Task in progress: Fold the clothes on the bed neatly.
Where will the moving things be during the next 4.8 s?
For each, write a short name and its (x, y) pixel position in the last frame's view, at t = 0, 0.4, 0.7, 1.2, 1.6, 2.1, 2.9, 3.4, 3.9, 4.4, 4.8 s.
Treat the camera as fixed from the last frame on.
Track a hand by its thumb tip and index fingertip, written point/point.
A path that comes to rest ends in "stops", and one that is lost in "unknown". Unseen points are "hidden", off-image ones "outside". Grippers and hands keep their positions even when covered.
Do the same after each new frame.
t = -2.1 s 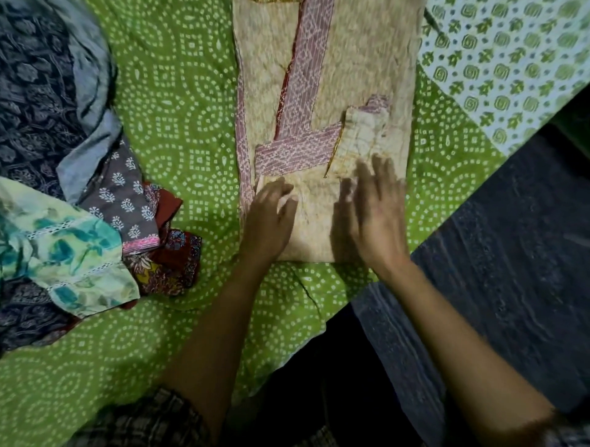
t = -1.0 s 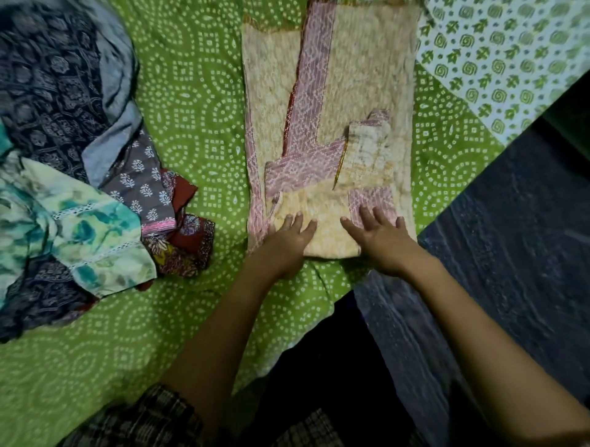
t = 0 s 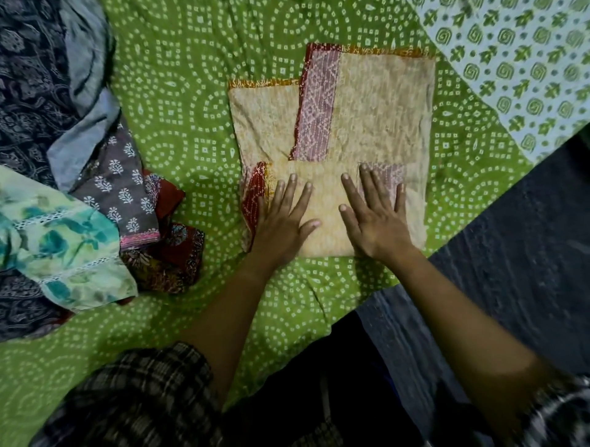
beige garment with pink and maroon trim: (334, 159) (333, 157) (335, 155) (335, 187) (330, 172) (328, 170) (365, 96) (382, 93) stops
cream top with teal floral print: (55, 240) (55, 240) (55, 240) (55, 240) (55, 240) (55, 240) (55, 240) (55, 240) (55, 240) outside outside
left hand: (321, 223)/(308, 181) (305, 254)/(309, 195) (294, 245)/(307, 207) (286, 181)/(297, 168) (295, 137)/(293, 116) (335, 182)/(330, 181) (386, 115)/(375, 116) (146, 177)/(169, 164) outside outside outside
right hand: (341, 207)/(346, 172) (361, 242)/(338, 198) (363, 237)/(341, 201) (382, 199)/(375, 192) (381, 137)/(363, 114) (341, 117)/(345, 101) (424, 107)/(418, 85) (211, 129)/(223, 140) outside (20, 223)/(45, 195) outside

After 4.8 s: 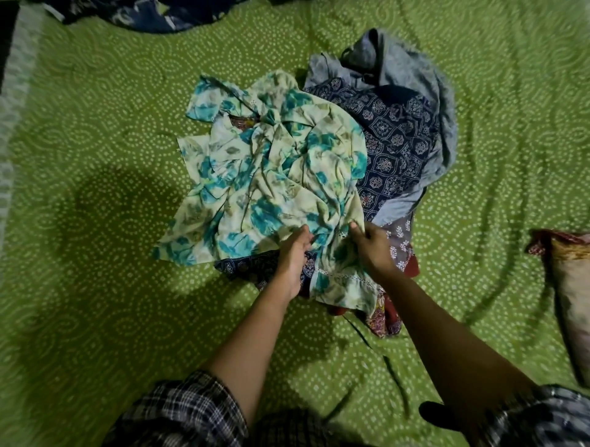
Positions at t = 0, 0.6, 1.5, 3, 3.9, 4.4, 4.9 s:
cream top with teal floral print: (277, 184) (293, 298) hidden hidden hidden hidden hidden
left hand: (306, 229)/(309, 228) (372, 191)/(364, 191) unknown
right hand: (352, 225)/(349, 237) (432, 229)/(399, 262) unknown

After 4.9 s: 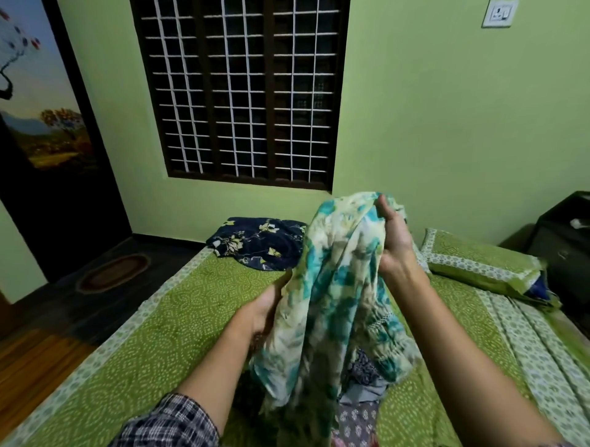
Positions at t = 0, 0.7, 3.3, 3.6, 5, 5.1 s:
cream top with teal floral print: (327, 313) (321, 328) (331, 304) (314, 312) (123, 365) (127, 358)
left hand: (299, 275)/(317, 299) (256, 234)/(263, 237) unknown
right hand: (376, 194)/(343, 203) (404, 245)/(391, 248) (336, 225)/(344, 214) (333, 290)/(348, 285) (125, 265)/(136, 253) (147, 254)/(158, 243)

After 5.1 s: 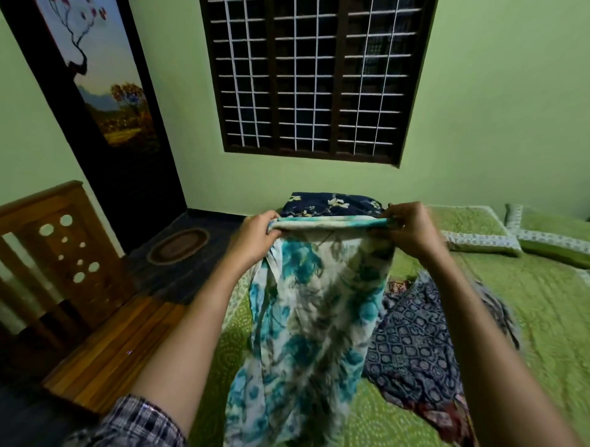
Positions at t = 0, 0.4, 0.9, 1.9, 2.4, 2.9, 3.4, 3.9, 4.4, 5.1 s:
cream top with teal floral print: (312, 327) (314, 263) (324, 244) (291, 376) (292, 375) (292, 375) (297, 367) (298, 359) (298, 366) (294, 382)
left hand: (279, 229)/(279, 226) (285, 184)/(288, 182) (280, 239)/(286, 232) outside (245, 402)/(251, 418) (272, 356)/(273, 356) (279, 327)/(277, 332) (287, 311)/(284, 312) (301, 342)/(305, 332) (294, 364)/(295, 345)
right hand: (374, 229)/(377, 218) (353, 193)/(355, 189) (345, 249)/(344, 242) outside (300, 424)/(294, 433) (300, 347)/(293, 351) (293, 324)/(289, 326) (306, 321)/(300, 322) (316, 324)/(318, 320) (307, 361)/(314, 346)

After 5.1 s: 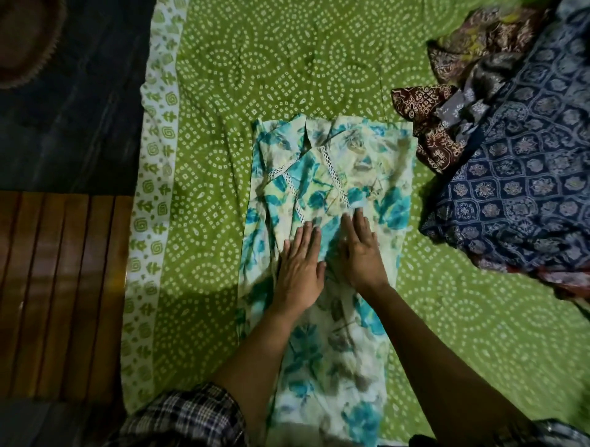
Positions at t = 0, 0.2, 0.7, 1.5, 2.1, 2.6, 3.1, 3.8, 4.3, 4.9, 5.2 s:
cream top with teal floral print: (324, 272) (321, 280) (318, 279) (321, 283) (319, 287) (324, 232) (325, 232) (307, 349) (308, 335) (309, 335) (304, 386)
left hand: (323, 257)/(317, 223) (318, 302)/(312, 269) (284, 397)/(253, 358) (270, 423)/(262, 399) (263, 395)/(266, 393) (314, 348)/(310, 300) (267, 337)/(304, 304) outside (290, 405)/(291, 358) (239, 403)/(281, 364) (232, 432)/(259, 414)
right hand: (343, 241)/(349, 212) (347, 284)/(353, 257) (347, 402)/(386, 386) (351, 431)/(354, 421) (382, 416)/(387, 408) (327, 335)/(338, 293) (356, 349)/(345, 310) outside (319, 408)/(329, 361) (360, 422)/(329, 376) outside

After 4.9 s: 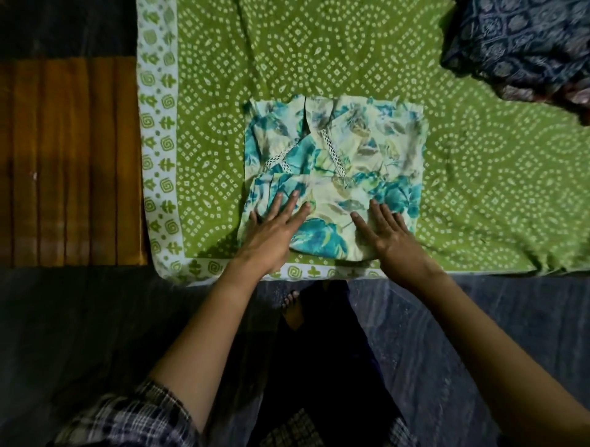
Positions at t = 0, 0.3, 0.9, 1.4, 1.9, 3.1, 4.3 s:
cream top with teal floral print: (334, 180) (335, 216) (333, 182) (333, 185) (340, 215) hidden outside
left hand: (271, 240)/(310, 197) (271, 237)/(294, 234) (325, 195)/(320, 160) (313, 214)/(301, 215) (347, 203)/(316, 191) unknown
right hand: (392, 244)/(360, 204) (412, 264)/(381, 252) (341, 201)/(347, 173) (326, 159)/(340, 132) (355, 174)/(367, 197) unknown

